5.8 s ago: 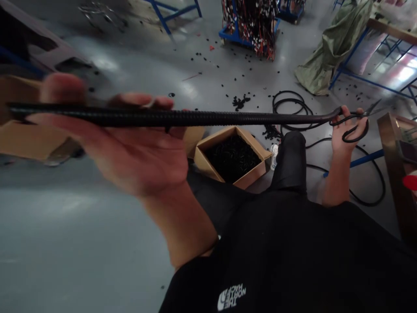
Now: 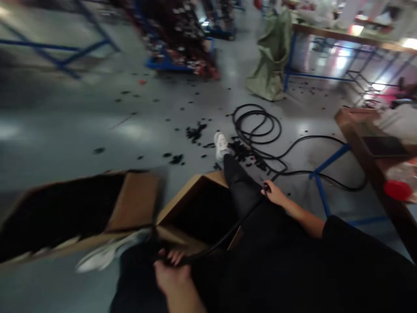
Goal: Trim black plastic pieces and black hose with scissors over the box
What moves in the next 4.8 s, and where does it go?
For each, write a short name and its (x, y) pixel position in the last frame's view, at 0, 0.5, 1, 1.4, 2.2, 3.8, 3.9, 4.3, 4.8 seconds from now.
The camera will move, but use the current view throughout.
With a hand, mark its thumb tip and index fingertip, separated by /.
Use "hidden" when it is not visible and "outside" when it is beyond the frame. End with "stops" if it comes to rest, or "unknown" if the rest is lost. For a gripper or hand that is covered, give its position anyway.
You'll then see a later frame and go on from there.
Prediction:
long black corrugated hose: (244, 219) (228, 263) (234, 246) (245, 234) (241, 238) (245, 230) (242, 238) (229, 226) (210, 205)
black-handled scissors: (266, 187) (261, 178) (218, 208) (198, 242) (198, 250) (210, 228) (212, 222) (228, 203) (223, 223)
left hand: (167, 241)/(182, 244) (104, 292)/(119, 282) (175, 234)/(169, 243) (190, 237)/(180, 250) (186, 241)/(190, 248) (192, 235)/(202, 237) (182, 243)/(193, 244) unknown
right hand: (262, 192)/(262, 184) (258, 184)/(254, 178) (214, 221)/(213, 212) (211, 240)/(193, 235) (224, 195)/(212, 199) (221, 236)/(211, 225) (220, 231)/(212, 220) (228, 214)/(224, 202) (227, 234)/(218, 223)

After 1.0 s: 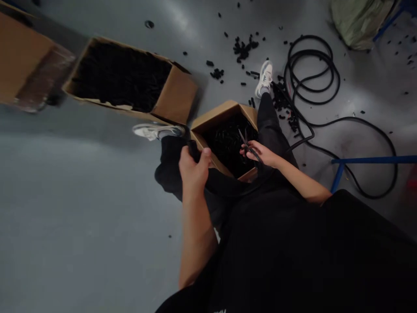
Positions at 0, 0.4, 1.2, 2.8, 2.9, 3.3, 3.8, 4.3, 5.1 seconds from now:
long black corrugated hose: (251, 186) (260, 181) (256, 182) (260, 177) (255, 182) (253, 168) (249, 141) (249, 142) (246, 141)
black-handled scissors: (248, 147) (223, 164) (221, 170) (233, 158) (238, 155) (262, 148) (252, 164) (252, 165) (249, 168)
left hand: (210, 148)/(202, 152) (218, 157)/(208, 162) (214, 158)/(215, 165) (219, 155)/(225, 162) (209, 156)/(217, 163) unknown
right hand: (242, 155)/(243, 148) (233, 169)/(220, 157) (260, 138)/(246, 135) (241, 170)/(235, 157) (242, 166)/(238, 153) (258, 158)/(258, 145) (253, 175)/(247, 160) (249, 175)/(247, 161) (245, 176)/(245, 164)

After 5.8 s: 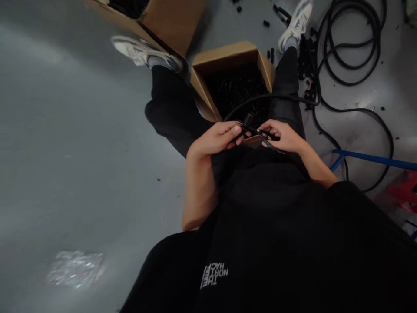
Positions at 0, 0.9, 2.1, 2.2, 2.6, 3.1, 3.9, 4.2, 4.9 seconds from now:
long black corrugated hose: (267, 96) (267, 91) (273, 95) (276, 94) (271, 94) (272, 94) (279, 94) stops
left hand: (245, 128)/(248, 139) (238, 115)/(230, 113) (250, 120)/(245, 124) (246, 116)/(241, 122) (249, 122)/(244, 131) (226, 107)/(231, 110) (254, 125)/(246, 126) (242, 118)/(240, 126) (228, 112)/(226, 115)
right hand: (260, 145)/(258, 132) (261, 136)/(259, 126) (255, 138)/(255, 120) (255, 137)/(254, 119) (257, 138)/(253, 124) (262, 137)/(255, 125) (258, 139)/(259, 121) (258, 139)/(260, 128) (260, 137)/(255, 125)

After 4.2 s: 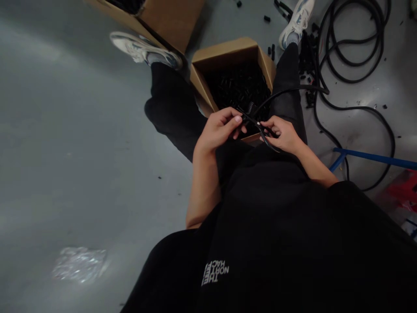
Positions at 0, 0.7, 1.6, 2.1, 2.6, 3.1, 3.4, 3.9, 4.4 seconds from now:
long black corrugated hose: (280, 91) (278, 92) (282, 90) (277, 90) (263, 74) (271, 55) (272, 57) (268, 59) (258, 62)
black-handled scissors: (261, 129) (258, 127) (262, 126) (260, 122) (260, 124) (259, 120) (259, 125) (259, 126) (260, 130)
left hand: (243, 117)/(241, 124) (229, 111)/(227, 113) (248, 117)/(244, 123) (249, 115)/(241, 117) (250, 121)/(244, 120) (232, 102)/(226, 106) (247, 114)/(240, 117) (247, 120)/(242, 119) (246, 124)/(242, 116)
right hand: (259, 138)/(261, 127) (261, 136)/(256, 124) (260, 136)/(262, 123) (259, 132)/(261, 122) (258, 131)/(261, 125) (261, 127)/(258, 120) (263, 132)/(257, 124) (262, 132)/(258, 125) (264, 137)/(260, 130)

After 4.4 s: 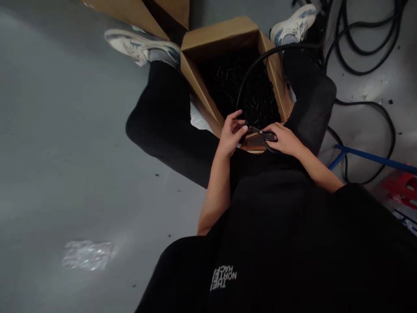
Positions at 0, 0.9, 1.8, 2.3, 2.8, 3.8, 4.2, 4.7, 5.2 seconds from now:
long black corrugated hose: (262, 57) (265, 62) (262, 61) (261, 62) (260, 63) (249, 62) (259, 56) stops
left hand: (248, 129)/(243, 117) (254, 125)/(253, 131) (238, 119)/(240, 123) unknown

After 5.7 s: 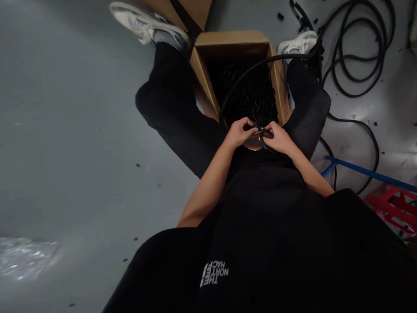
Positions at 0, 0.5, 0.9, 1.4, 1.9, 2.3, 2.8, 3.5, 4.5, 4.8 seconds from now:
long black corrugated hose: (257, 64) (271, 60) (267, 62) (267, 62) (265, 63) (259, 65) (256, 63) (265, 62) stops
left hand: (259, 128)/(252, 128) (243, 114)/(241, 114) (249, 119)/(246, 114) (253, 124)/(252, 125) (255, 124)/(254, 126) (256, 125)/(250, 125) (256, 126)/(250, 124) (253, 122)/(252, 118) (257, 126)/(258, 130) (256, 125)/(255, 129)

